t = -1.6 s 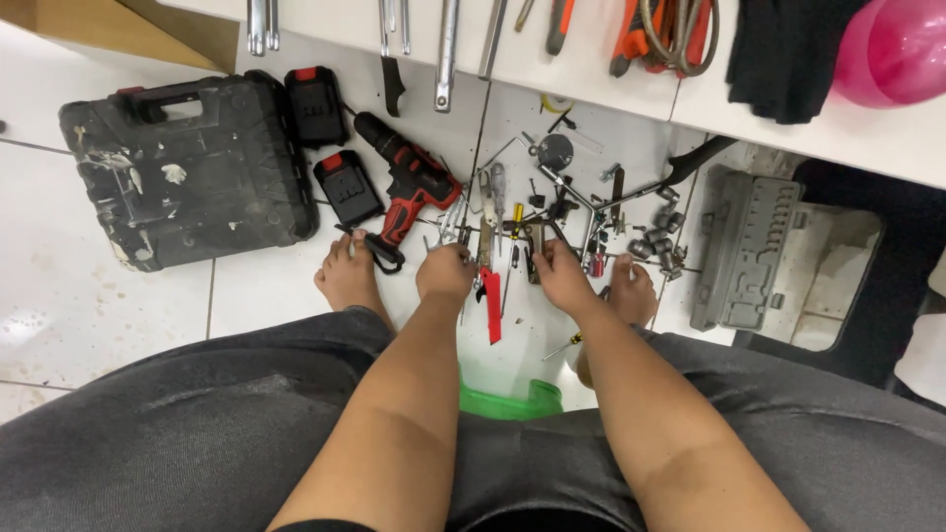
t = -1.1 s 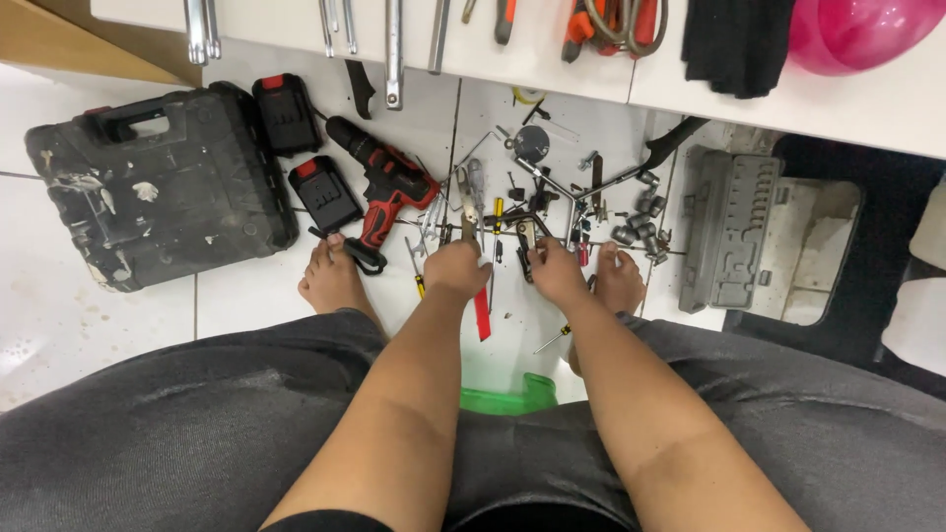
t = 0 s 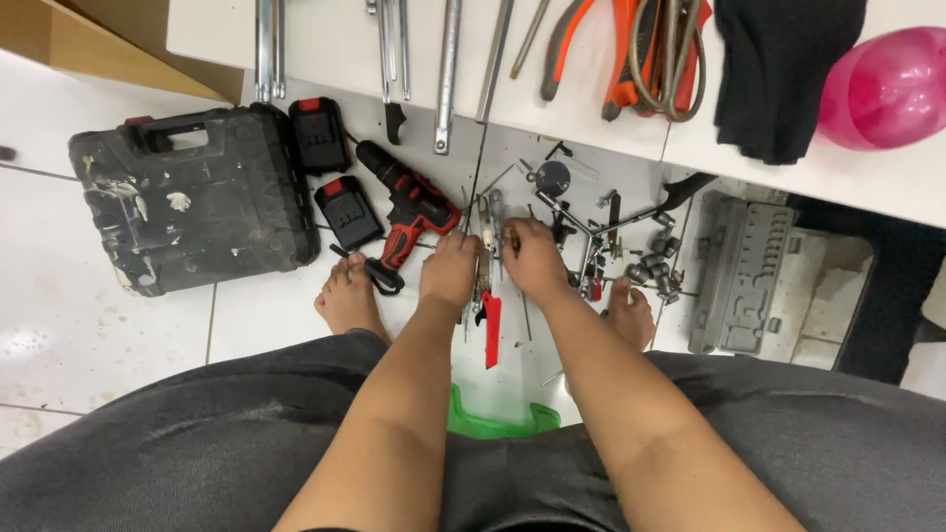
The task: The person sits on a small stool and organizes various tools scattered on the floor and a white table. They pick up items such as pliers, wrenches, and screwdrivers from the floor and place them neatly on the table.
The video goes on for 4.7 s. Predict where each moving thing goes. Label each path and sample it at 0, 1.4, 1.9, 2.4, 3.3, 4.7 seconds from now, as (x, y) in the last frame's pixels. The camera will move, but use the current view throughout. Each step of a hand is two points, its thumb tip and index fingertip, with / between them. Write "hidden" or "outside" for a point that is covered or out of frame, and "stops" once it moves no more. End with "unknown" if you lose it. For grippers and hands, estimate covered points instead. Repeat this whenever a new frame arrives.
bunch of thin silver hex keys: hidden (501, 220) (494, 235) (490, 234) (487, 251) (426, 252)
dark locking pliers: (511, 236) hidden hidden (559, 269) stops
left hand: (469, 256)/(472, 244) (459, 198)/(457, 198) (478, 208)/(473, 206) (480, 216)/(471, 208) (492, 227)/(482, 223) (407, 243)/(407, 239)
right hand: (510, 240)/(507, 224) (528, 193)/(533, 193) (512, 252)/(503, 245) (501, 256)/(494, 256) (496, 267)/(496, 259) (443, 283)/(453, 260)

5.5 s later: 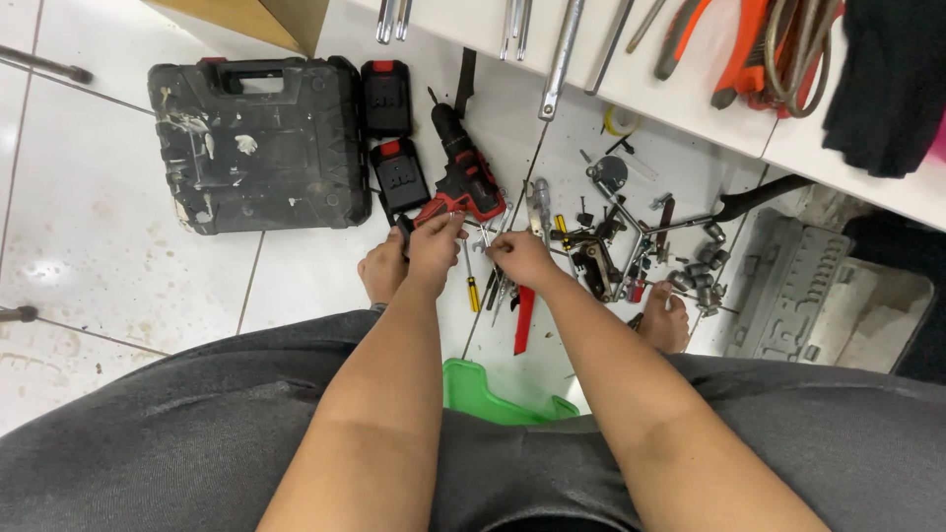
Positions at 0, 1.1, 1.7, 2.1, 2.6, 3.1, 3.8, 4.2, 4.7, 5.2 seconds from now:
bunch of thin silver hex keys: (471, 225) (529, 247) (506, 239) (508, 257) (520, 263) (535, 245) (603, 160) (624, 87) (552, 16) outside
hex key set in orange holder: (516, 28) (516, 28) (516, 28) (516, 28) (516, 28) (516, 28) (516, 28) (516, 28) (516, 28) outside
left hand: (460, 217)/(461, 217) (537, 261)/(529, 258) (518, 251)/(514, 246) (515, 228)/(521, 229) (527, 229)/(527, 225) (544, 220)/(543, 212) (655, 119)/(616, 109) (661, 18)/(653, 11) outside outside
right hand: (489, 249)/(491, 249) (543, 241)/(543, 239) (545, 259)/(540, 257) (524, 246)/(526, 238) (524, 242)/(529, 234) (527, 237)/(530, 225) (597, 145)/(595, 120) (613, 49)/(616, 25) outside outside

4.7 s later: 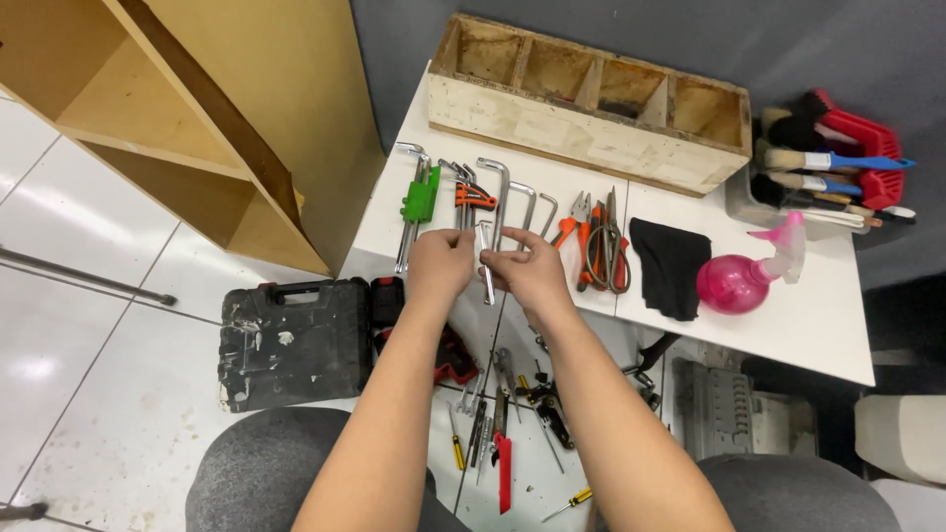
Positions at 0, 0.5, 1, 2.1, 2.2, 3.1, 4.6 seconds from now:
bunch of thin silver hex keys: (486, 263) (488, 236) (477, 231) (476, 262) stops
hex key set in orange holder: (469, 202) (469, 204) (469, 202) (459, 253) stops
yellow and black screwdriver: (576, 499) (576, 499) (576, 499) (576, 499) (576, 499) (576, 499) (558, 474)
left hand: (467, 233)/(468, 237) (452, 247)/(450, 234) (456, 249)/(451, 236) (490, 395)/(483, 404) (469, 420)/(462, 421) (519, 448)/(516, 443) (553, 488)/(544, 483)
right hand: (479, 253)/(502, 235) (482, 242)/(496, 224) (475, 248)/(499, 215) (495, 346)/(492, 346) (500, 357)/(503, 360) (570, 421)/(570, 428) (569, 462)/(585, 451)

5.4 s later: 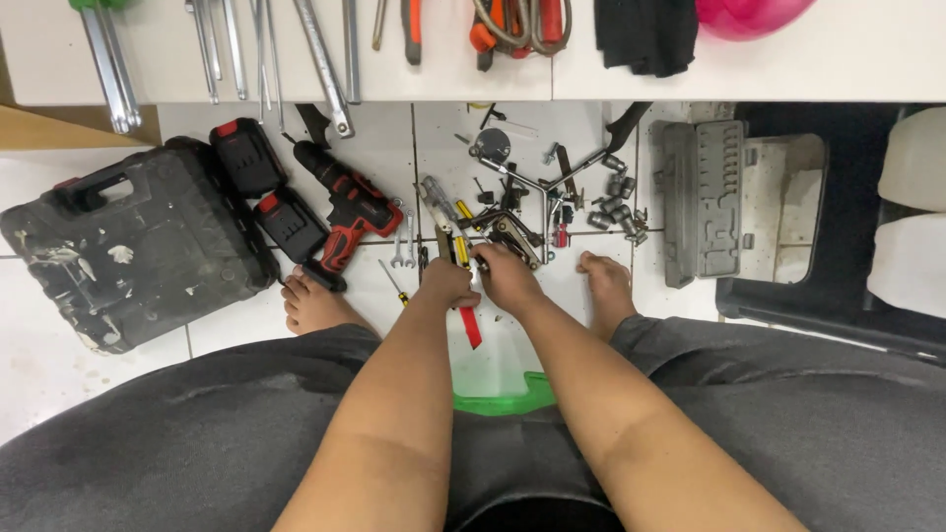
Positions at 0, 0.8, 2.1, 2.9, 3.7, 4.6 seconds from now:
Y-shaped socket wrench: (545, 188) (545, 188) (545, 188) (528, 197) (476, 197) (467, 208)
yellow and black screwdriver: (461, 253) hidden hidden hidden (435, 224) (435, 224)
dark locking pliers: (514, 239) (489, 245) (480, 260) stops
left hand: (476, 299)/(459, 291) (474, 256)/(454, 245) (472, 256)/(433, 238) (472, 249)/(446, 238) (461, 245)/(440, 233) (442, 255)/(420, 235)
right hand: (484, 274)/(470, 254) (495, 263)/(501, 237) (559, 251)/(569, 224) (514, 244)/(532, 217) (494, 212)/(501, 188) (451, 151)/(467, 112)

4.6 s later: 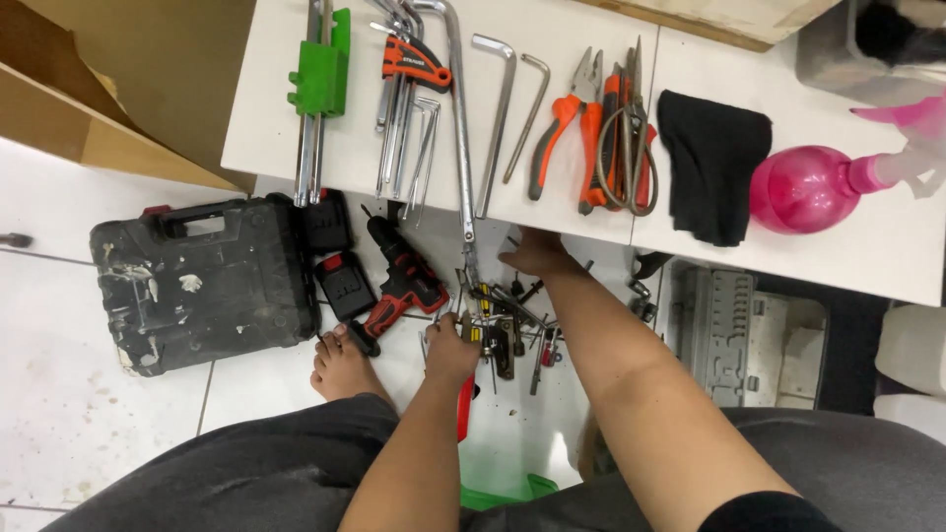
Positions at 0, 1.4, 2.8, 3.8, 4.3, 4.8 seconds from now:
roll of clear tape: hidden (511, 271) hidden (511, 303) stops
left hand: (474, 345)/(455, 322) (479, 338)/(453, 318) (435, 350)/(426, 326) (442, 348)/(436, 342) (445, 349)/(441, 346) (463, 352)/(461, 344)
right hand: (499, 254)/(517, 223) (499, 282)/(518, 257) (477, 316)/(487, 281) (535, 298)/(521, 293) (519, 302)/(521, 308) (509, 311)/(513, 319)

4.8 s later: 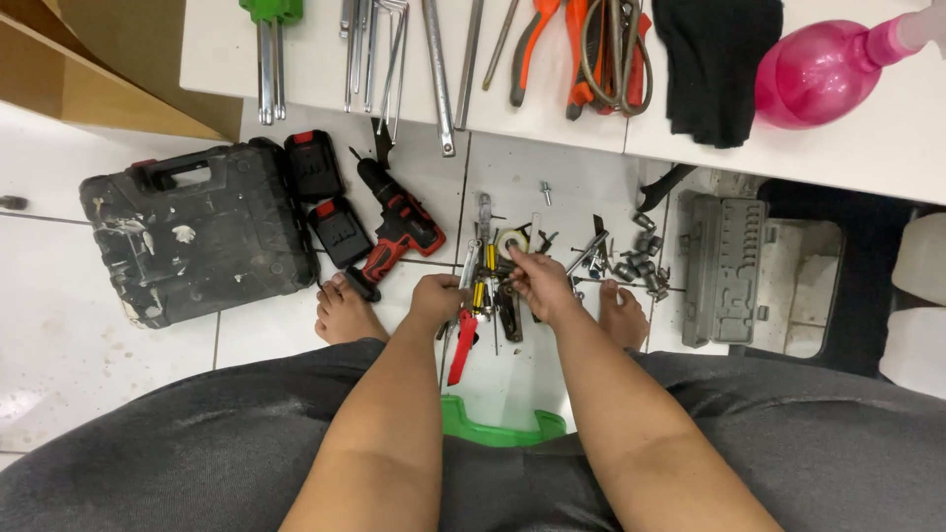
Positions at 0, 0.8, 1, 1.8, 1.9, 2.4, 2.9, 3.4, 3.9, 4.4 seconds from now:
red utility knife: (463, 346) (463, 346) (463, 346) (463, 346) (463, 346) (482, 340) (463, 340) (458, 302) (469, 285) (455, 281)
small silver wrenches: (469, 269) (499, 268) (505, 261) (532, 315) (535, 312) (554, 284) (556, 297) (562, 316) stops
left hand: (467, 296)/(465, 289) (505, 294)/(493, 281) (511, 290)/(499, 278) (525, 304)/(502, 259) (526, 286)/(494, 259) (474, 338)/(457, 310) (452, 294)/(452, 292) (463, 287)/(464, 261) (469, 328)/(466, 320) (466, 324)/(457, 319)
right hand: (510, 250)/(515, 259) (496, 268)/(498, 266) (500, 269)/(505, 257) (520, 309)/(521, 307) (523, 301)/(521, 303) (551, 294)/(557, 290) (558, 302)/(561, 308) (562, 301)/(569, 306) (517, 324)/(523, 324) (543, 337)/(546, 332)

